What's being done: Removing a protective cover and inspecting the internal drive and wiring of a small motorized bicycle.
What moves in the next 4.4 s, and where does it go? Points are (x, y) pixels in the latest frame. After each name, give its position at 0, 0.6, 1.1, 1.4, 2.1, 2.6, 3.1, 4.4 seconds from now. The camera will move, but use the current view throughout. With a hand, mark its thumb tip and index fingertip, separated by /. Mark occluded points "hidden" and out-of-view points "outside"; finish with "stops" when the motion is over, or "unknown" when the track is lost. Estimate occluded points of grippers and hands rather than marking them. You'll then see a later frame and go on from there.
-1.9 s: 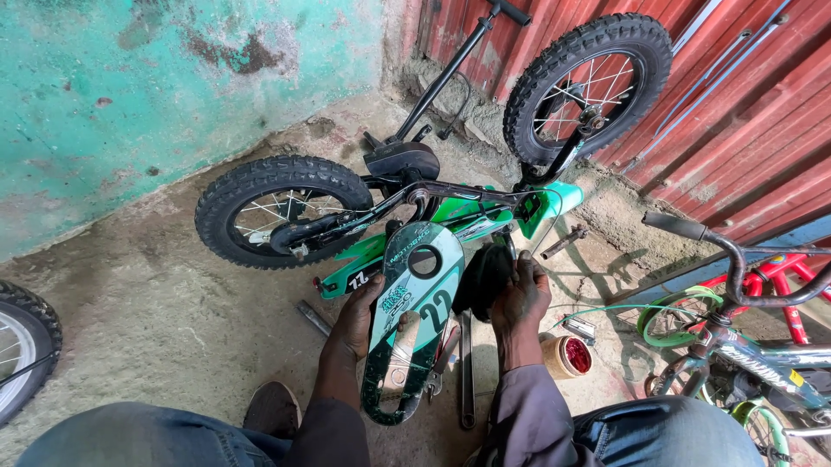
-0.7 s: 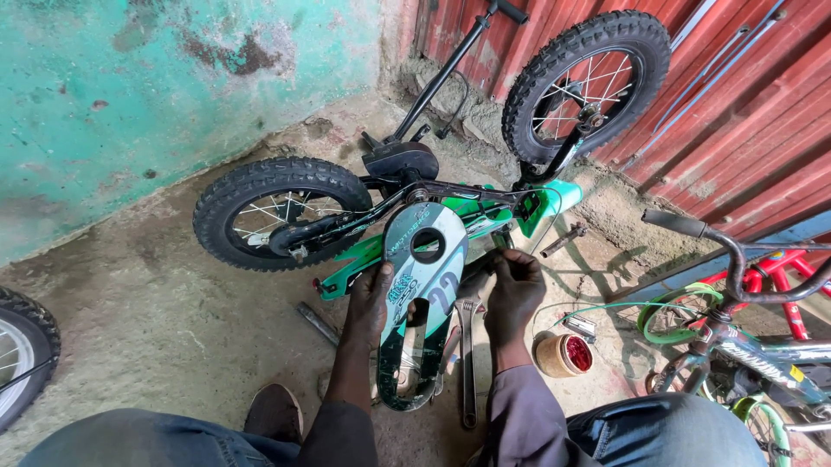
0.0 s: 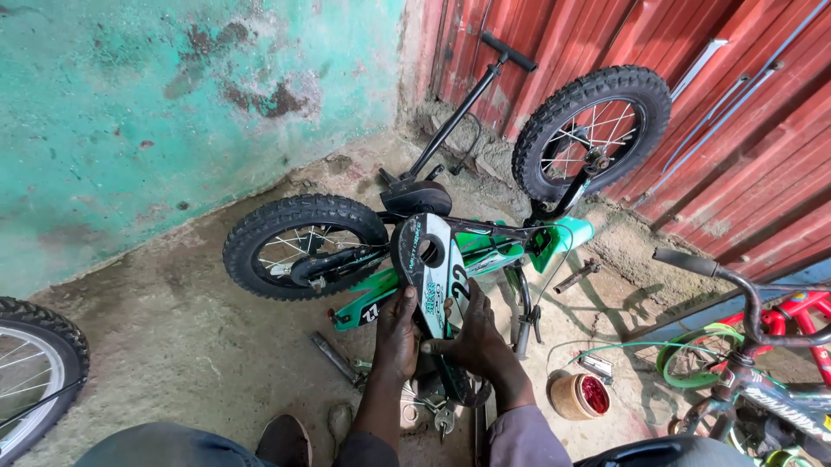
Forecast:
teal and black chain guard marked 22: (436, 301) (487, 192) (479, 164) (484, 158) (446, 169) (439, 178) (431, 172) (420, 171)
left hand: (414, 288)/(421, 280) (460, 170)/(458, 196) (479, 255)/(465, 235) (449, 233)/(446, 225) (368, 185)/(369, 175) (354, 139)/(364, 145) (370, 156)/(357, 137) (361, 175)/(341, 134)
right hand: (423, 341)/(469, 282) (471, 202)/(510, 183) (473, 168)/(495, 174) (496, 148)/(500, 154) (527, 156)/(517, 162) (520, 182)/(518, 201) (515, 180)/(508, 202) (493, 174)/(497, 181)

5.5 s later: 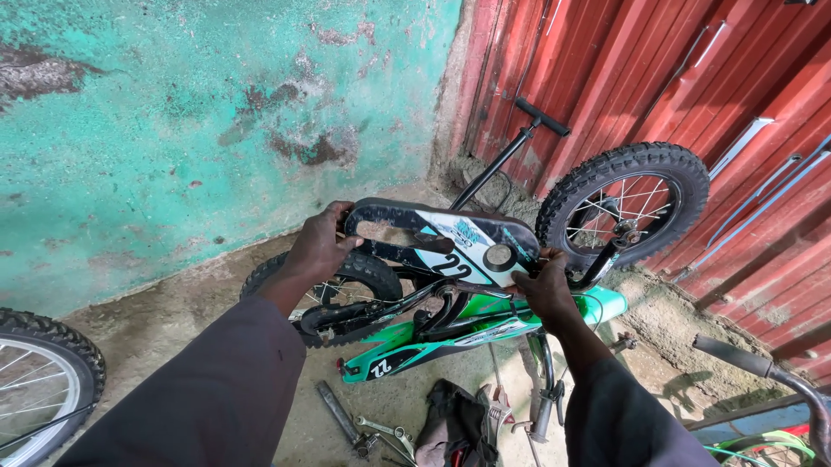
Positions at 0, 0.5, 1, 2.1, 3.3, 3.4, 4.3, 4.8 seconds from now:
teal and black chain guard marked 22: (443, 243) (442, 239) (438, 230) (428, 228) (406, 217) (405, 217) (403, 220) (401, 227)
left hand: (358, 237)/(347, 202) (350, 219)/(343, 192) (366, 228)/(357, 192) (361, 241)/(356, 231) (337, 195)/(332, 198) (334, 194)/(332, 197) (333, 208)/(329, 203) (332, 229)/(329, 221)
right hand: (513, 273)/(540, 254) (518, 263)/(541, 243) (499, 257)/(527, 232) (479, 216)/(498, 208) (472, 222)/(478, 222) (472, 224)/(477, 224) (477, 223)/(482, 218) (478, 218)/(479, 213)

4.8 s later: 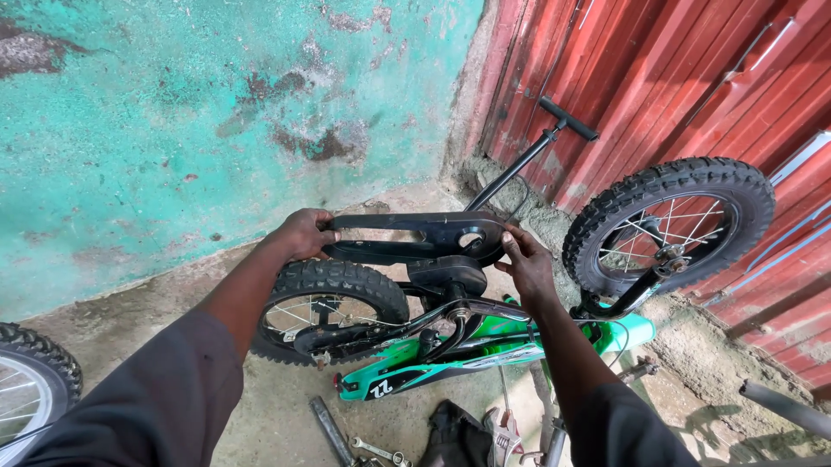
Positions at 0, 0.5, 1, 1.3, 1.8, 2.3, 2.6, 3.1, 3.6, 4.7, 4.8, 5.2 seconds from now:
teal and black chain guard marked 22: (415, 237) (410, 243) (408, 249) (410, 253) (400, 260) (397, 266) (397, 268) (397, 269) (394, 272) (391, 266) (390, 262) (402, 265)
left hand: (340, 236)/(336, 226) (350, 246)/(346, 222) (349, 245)/(334, 252) (349, 246)/(337, 260) (344, 257)/(329, 263) (322, 275)/(323, 275) (317, 285)/(322, 281) (309, 287)/(317, 284) (306, 293)/(315, 288) (337, 254)/(337, 243) (361, 257)/(364, 241) (398, 273)/(404, 264)
right hand: (503, 233)/(504, 226) (493, 249)/(500, 263) (484, 256)/(478, 263) (483, 257)/(479, 262) (477, 260)/(478, 263) (467, 269)/(476, 258) (464, 278)/(472, 258) (464, 281)/(472, 259) (463, 285)/(470, 263) (442, 259)/(439, 253) stops

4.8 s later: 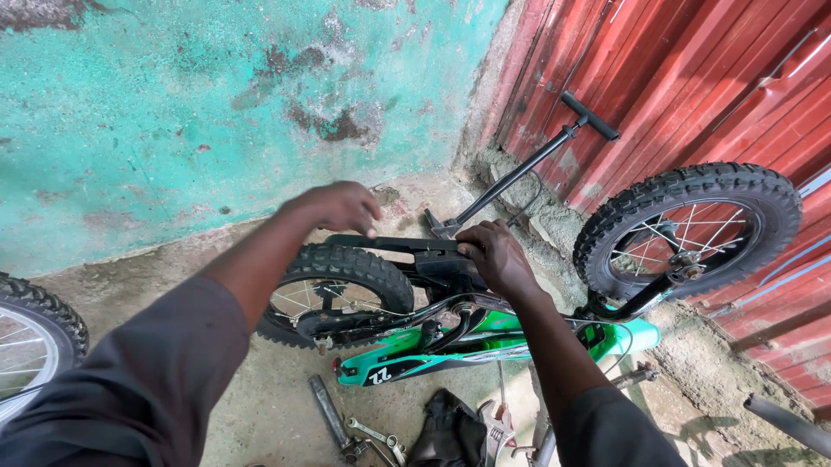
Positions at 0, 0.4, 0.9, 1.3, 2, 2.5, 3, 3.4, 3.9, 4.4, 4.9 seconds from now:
teal and black chain guard marked 22: (405, 245) (415, 249) (418, 246) (420, 247) (427, 243) (431, 241) (433, 238) (434, 237) (433, 240) stops
left hand: (373, 237)/(377, 221) (409, 256)/(416, 248) (413, 251)/(410, 248) (414, 254)/(408, 252) (410, 251)/(413, 249) (423, 245)/(422, 244) (424, 247)/(426, 238) (430, 238)/(421, 243) (428, 235)/(428, 240) (426, 238)/(427, 242) (425, 249)/(424, 245)
right hand: (458, 247)/(457, 242) (464, 246)/(460, 240) (456, 248)/(453, 237) (442, 241)/(444, 240) (489, 258)/(479, 238) (492, 257)/(492, 243) (494, 253)/(496, 246) (488, 244)/(489, 248) (486, 242)/(487, 250) (483, 244)/(487, 251) (485, 252)/(489, 256)

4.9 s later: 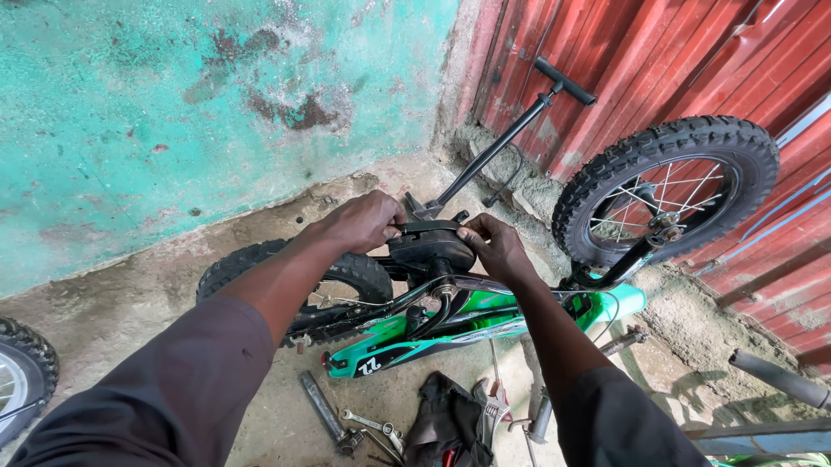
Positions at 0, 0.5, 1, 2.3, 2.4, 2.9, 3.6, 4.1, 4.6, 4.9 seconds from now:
teal and black chain guard marked 22: (403, 230) (401, 229) (400, 234) (408, 237) (406, 237) (413, 238) (432, 233) (433, 235) (391, 244) (390, 241)
left hand: (397, 236)/(397, 233) (394, 239)/(398, 229) (393, 238)/(400, 232) (409, 260)/(401, 240) (410, 261)/(401, 240) (411, 261)/(403, 243) (427, 263)/(420, 237) (426, 264)/(418, 234) (342, 182)/(330, 183) (292, 228)/(272, 238)
right hand: (460, 233)/(465, 237) (462, 234)/(464, 236) (464, 234)/(465, 235) (452, 260)/(460, 242) (453, 260)/(461, 242) (454, 264)/(464, 238) (449, 263)/(456, 235) (448, 261)/(454, 235) (462, 233)/(458, 241) (460, 223)/(460, 240)

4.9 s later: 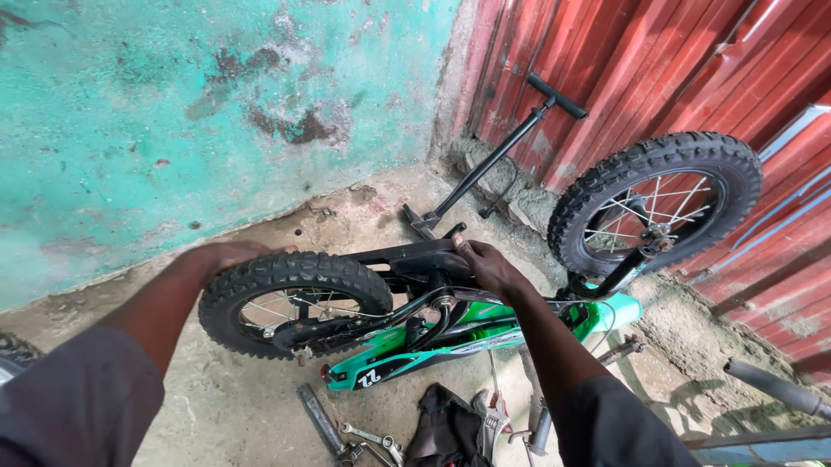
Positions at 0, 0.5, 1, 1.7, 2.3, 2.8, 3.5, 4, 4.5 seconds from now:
teal and black chain guard marked 22: (387, 254) (384, 254) (386, 254) (386, 258) (388, 259) (389, 260) (390, 261) (431, 260) (436, 264)
left hand: (291, 242)/(271, 252) (288, 250)/(278, 258) (275, 320)/(275, 318) (306, 273)/(313, 275) (292, 282)/(304, 283) (288, 273)/(295, 274) (370, 200)/(368, 197) (434, 276)/(442, 246) (439, 277)/(444, 256)
right hand: (455, 235)/(456, 252) (459, 237)/(455, 250) (464, 240)/(454, 246) (457, 231)/(469, 229) (453, 229)/(449, 199) (452, 267)/(456, 239) (451, 249)/(448, 255) (450, 251)/(452, 262) (454, 247)/(458, 264)

